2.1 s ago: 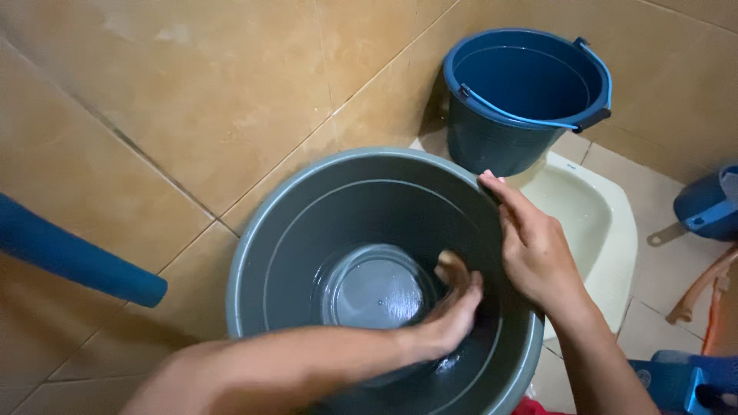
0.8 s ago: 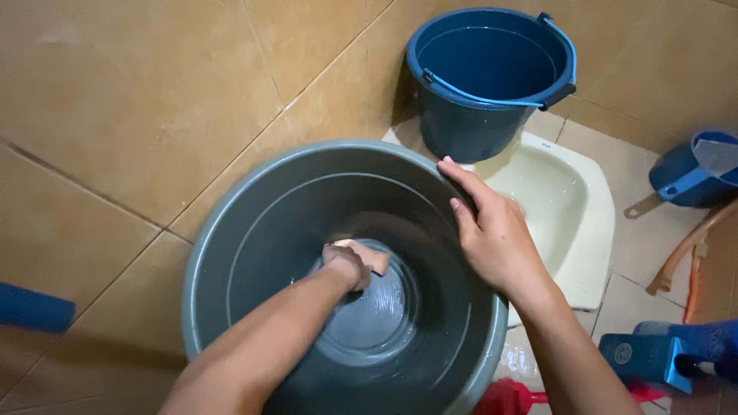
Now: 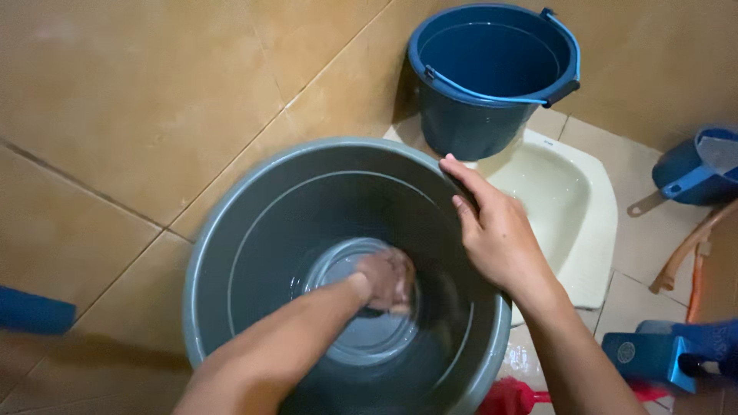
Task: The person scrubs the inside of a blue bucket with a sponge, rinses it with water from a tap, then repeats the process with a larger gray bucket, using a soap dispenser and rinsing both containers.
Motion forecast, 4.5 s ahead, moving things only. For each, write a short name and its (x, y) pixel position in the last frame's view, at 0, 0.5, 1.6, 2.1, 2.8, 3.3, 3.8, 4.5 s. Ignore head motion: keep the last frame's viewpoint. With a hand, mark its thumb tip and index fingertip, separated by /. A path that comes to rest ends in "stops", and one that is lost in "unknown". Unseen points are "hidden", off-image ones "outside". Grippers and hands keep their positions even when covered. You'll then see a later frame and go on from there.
tan and pink sponge: (402, 284) (382, 264) (394, 262) (384, 247) (348, 219) (352, 301) (359, 271) (389, 301)
left hand: (402, 299)/(395, 270) (366, 276)/(366, 263) (381, 306)/(391, 286) (369, 277)/(380, 265) (368, 232)/(354, 237) (357, 302)/(363, 291) (343, 319)/(358, 287) (370, 350)/(394, 303)
right hand: (456, 199)/(446, 161) (453, 203)/(442, 166) (448, 197)/(441, 161) (449, 198)/(441, 163) (446, 197)/(440, 162) (444, 197)/(438, 163) (445, 194)/(437, 160) (439, 196)/(431, 163)

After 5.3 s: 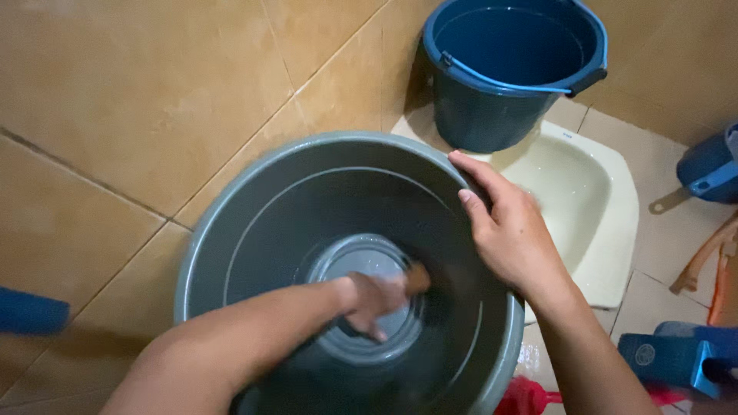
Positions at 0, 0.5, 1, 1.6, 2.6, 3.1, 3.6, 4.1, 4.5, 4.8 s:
tan and pink sponge: (407, 285) (407, 279) (330, 325) (375, 294) (415, 310) (416, 305) (310, 265) (405, 342) (414, 292) (409, 334)
left hand: (383, 337)/(396, 303) (387, 327)/(391, 302) (335, 330)/(341, 327) (348, 320)/(354, 319) (361, 334)/(405, 335) (378, 321)/(410, 325) (341, 299)/(361, 292) (378, 356)/(403, 357) (386, 330)/(413, 318) (381, 359)/(403, 357)

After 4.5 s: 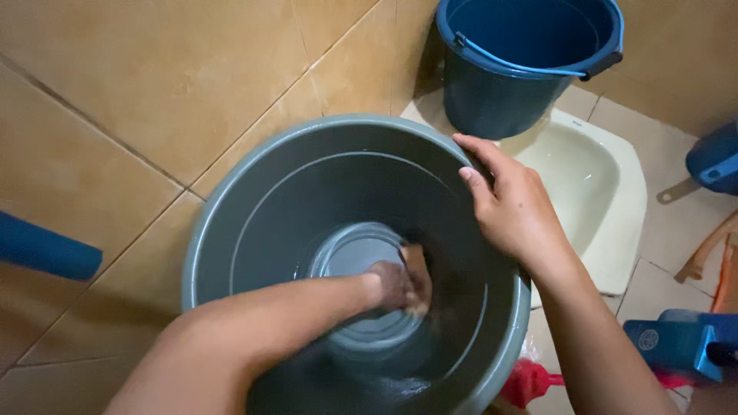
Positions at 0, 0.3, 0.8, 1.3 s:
tan and pink sponge: (416, 278) (411, 319) (359, 234) (402, 276)
left hand: (388, 315)/(415, 303) (384, 343)/(405, 341) (367, 268)/(379, 257) (369, 306)/(396, 300)

